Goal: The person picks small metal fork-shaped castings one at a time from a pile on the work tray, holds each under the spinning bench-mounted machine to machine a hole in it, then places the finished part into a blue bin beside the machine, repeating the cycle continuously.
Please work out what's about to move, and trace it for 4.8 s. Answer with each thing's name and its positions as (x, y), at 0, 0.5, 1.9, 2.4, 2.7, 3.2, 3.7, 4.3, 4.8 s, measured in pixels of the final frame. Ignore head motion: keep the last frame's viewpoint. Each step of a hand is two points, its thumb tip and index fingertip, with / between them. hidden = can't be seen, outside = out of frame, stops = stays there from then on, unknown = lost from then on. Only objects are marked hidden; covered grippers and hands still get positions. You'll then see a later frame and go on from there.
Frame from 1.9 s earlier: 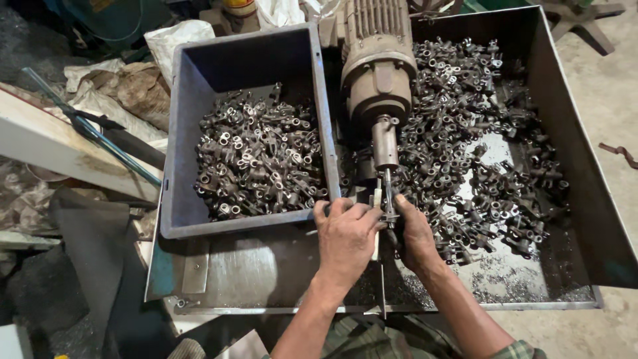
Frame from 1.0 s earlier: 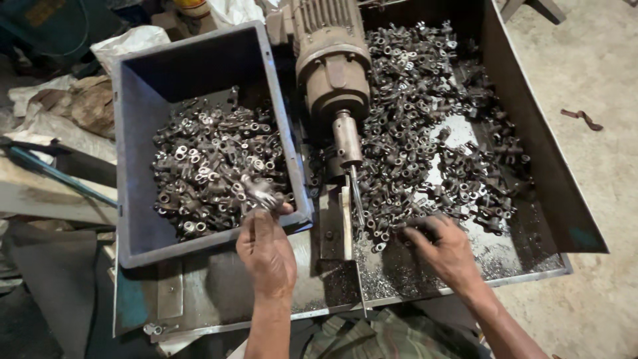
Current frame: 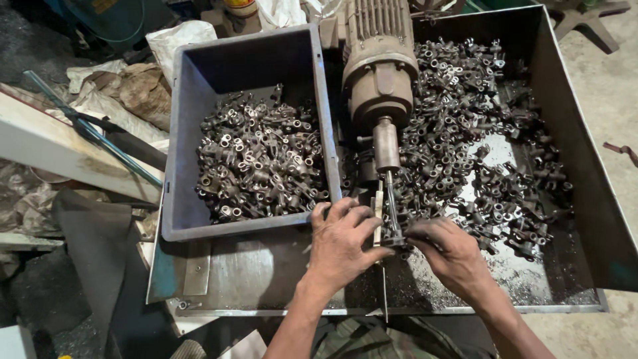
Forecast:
small metal fork casting: (397, 242) (393, 228) (393, 221) (393, 227) (371, 221) (336, 216) hidden hidden hidden
small metal fork casting: hidden hidden hidden hidden hidden (429, 249) (394, 239) (394, 231) (392, 225)
left hand: (390, 254)/(379, 221) (383, 243)/(380, 216) (384, 230)/(383, 220) (386, 234)/(386, 225) (371, 238)/(368, 224) (359, 219)/(350, 199) (389, 255)/(381, 226) (386, 240)/(382, 226) (382, 230)/(381, 216)
right hand: (413, 242)/(410, 230) (405, 237)/(403, 225) (404, 223)/(404, 214) (408, 230)/(403, 220) (424, 254)/(417, 236) (419, 261)/(419, 243) (411, 236)/(407, 229) (408, 228)/(403, 228) (410, 211)/(392, 222)

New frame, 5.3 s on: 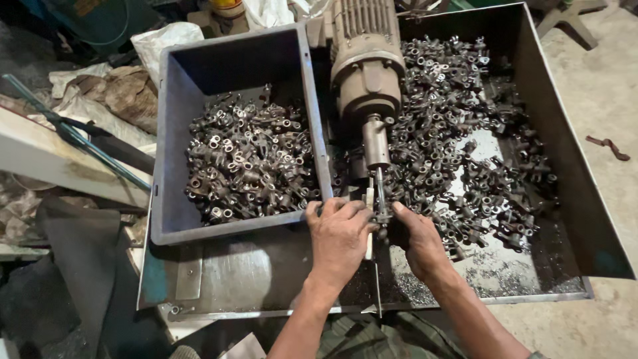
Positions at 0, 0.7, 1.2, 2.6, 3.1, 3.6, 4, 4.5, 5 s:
small metal fork casting: (384, 218) (379, 248) hidden hidden hidden hidden hidden hidden hidden
small metal fork casting: hidden hidden hidden (386, 232) (386, 228) (386, 220) (383, 216) (382, 214) (378, 242)
left hand: (371, 225)/(372, 214) (363, 248)/(363, 238) (326, 209)/(325, 200) (377, 242)/(372, 229) (374, 234)/(372, 220) (375, 229)/(369, 204) (373, 225)/(371, 213) (371, 222)/(372, 211) (372, 244)/(370, 236)
right hand: (400, 204)/(382, 215) (397, 251)/(378, 275) (434, 262)/(435, 245) (406, 231)/(404, 221) (404, 225)/(398, 222) (399, 211)/(400, 230) (399, 200)/(379, 217) (394, 192)/(374, 201) (399, 226)/(384, 258)

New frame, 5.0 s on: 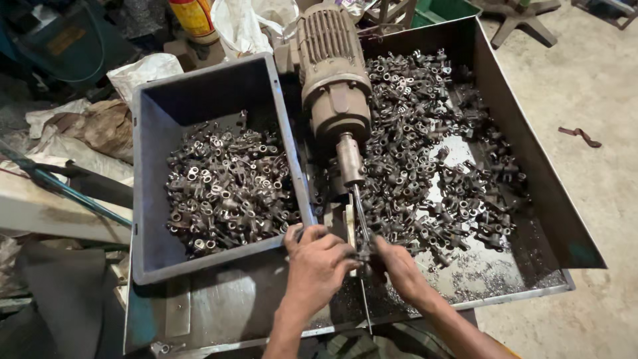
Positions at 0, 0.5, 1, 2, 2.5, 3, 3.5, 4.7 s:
small metal fork casting: hidden (401, 220) (380, 254) (374, 252) (371, 240) (370, 236) (367, 234) hidden
left hand: (355, 260)/(353, 252) (301, 235)/(298, 222) (371, 270)/(349, 231) (361, 256)/(358, 243) (352, 248)/(350, 231) (351, 240)/(350, 226) (356, 242)/(354, 226) (366, 253)/(350, 234)
right hand: (383, 238)/(372, 271) (403, 232)/(400, 214) (397, 257)/(390, 246) (387, 264)/(387, 240) (391, 245)/(385, 228) (391, 236)/(384, 220) (387, 234)/(381, 220) (396, 248)/(395, 234)

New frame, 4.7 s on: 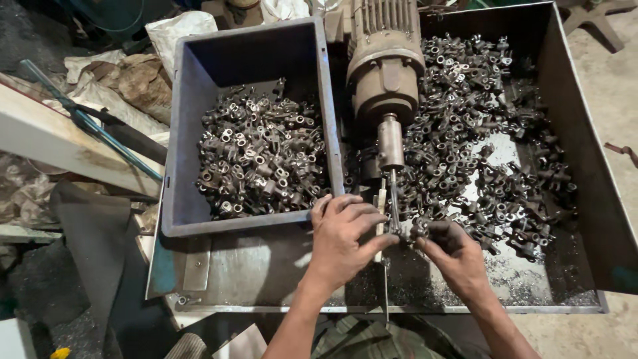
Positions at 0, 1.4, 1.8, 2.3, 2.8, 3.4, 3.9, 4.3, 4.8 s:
small metal fork casting: (413, 231) (397, 231) (395, 226) (395, 224) (395, 225) (297, 197) hidden hidden hidden
small metal fork casting: hidden hidden hidden hidden hidden (411, 240) (399, 242) (395, 235) (397, 230)
left hand: (395, 241)/(381, 219) (385, 239)/(383, 224) (384, 234)/(381, 218) (385, 231)/(382, 219) (387, 230)/(384, 219) (284, 207)/(303, 191) (393, 259)/(387, 234) (385, 243)/(385, 232) (394, 247)/(389, 222)
right hand: (422, 241)/(422, 227) (414, 233)/(410, 224) (411, 231)/(410, 223) (411, 226)/(409, 217) (410, 223)/(408, 213) (410, 253)/(420, 247) (420, 249)/(418, 241) (410, 239)/(409, 229) (407, 237)/(415, 213)

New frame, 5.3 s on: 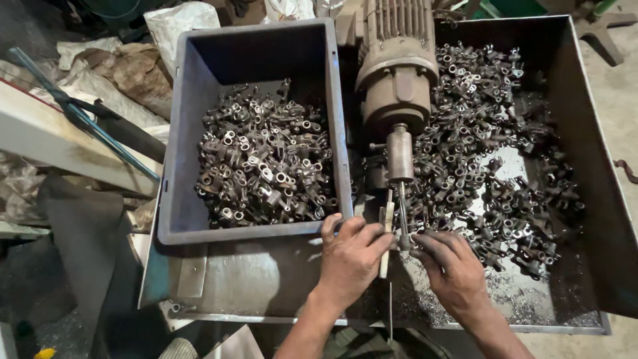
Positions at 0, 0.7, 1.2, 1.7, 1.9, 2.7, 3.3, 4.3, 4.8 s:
small metal fork casting: (405, 244) (405, 238) (403, 233) (346, 213) hidden hidden hidden hidden hidden
left hand: (388, 248)/(391, 240) (381, 246)/(389, 232) (388, 239)/(394, 228) (348, 218)/(340, 210) (316, 205)/(259, 164) (329, 194)/(285, 133) (308, 123)/(272, 90) (322, 113)/(286, 75) (260, 156)/(250, 141)
right hand: (416, 254)/(419, 235) (413, 249)/(414, 231) (417, 239)/(414, 223) (424, 259)/(427, 235) (437, 256)/(438, 237) (430, 174)/(442, 160) (432, 175)/(443, 165) (428, 171)/(442, 161) (433, 168)/(446, 158)

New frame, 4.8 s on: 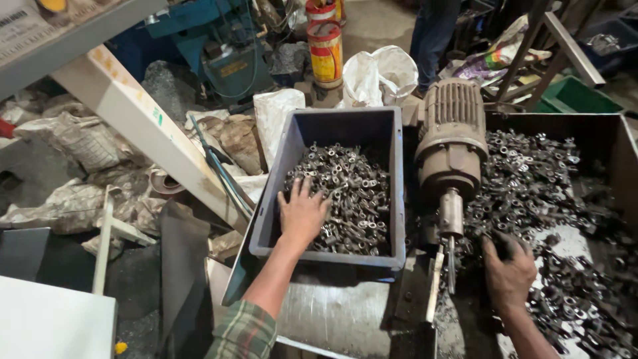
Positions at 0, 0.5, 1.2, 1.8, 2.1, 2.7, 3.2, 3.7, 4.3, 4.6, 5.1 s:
small metal fork casting: (502, 246) (513, 236) (461, 290) (452, 289) (448, 281) (447, 279) (443, 279) (434, 278) hidden hidden hidden
small metal fork casting: hidden hidden hidden hidden hidden hidden hidden hidden (481, 297) (451, 303) (447, 290)
left hand: (331, 201)/(324, 189) (404, 206)/(393, 205) (443, 298)/(429, 261) (440, 292)/(440, 285) (438, 287)/(439, 278) (440, 281)/(441, 274) (437, 286)/(437, 274) (426, 282)/(426, 277) (453, 313)/(440, 284) (441, 310)/(441, 294) (438, 293)/(439, 285)
right hand: (484, 231)/(496, 224) (515, 247)/(523, 239) (474, 305)/(475, 292) (462, 301)/(466, 286) (457, 284)/(453, 297) (459, 263)/(435, 274) (453, 263)/(428, 274) (469, 278)/(462, 284) (492, 303)/(485, 292) (467, 311)/(462, 295) (453, 281)/(450, 304)

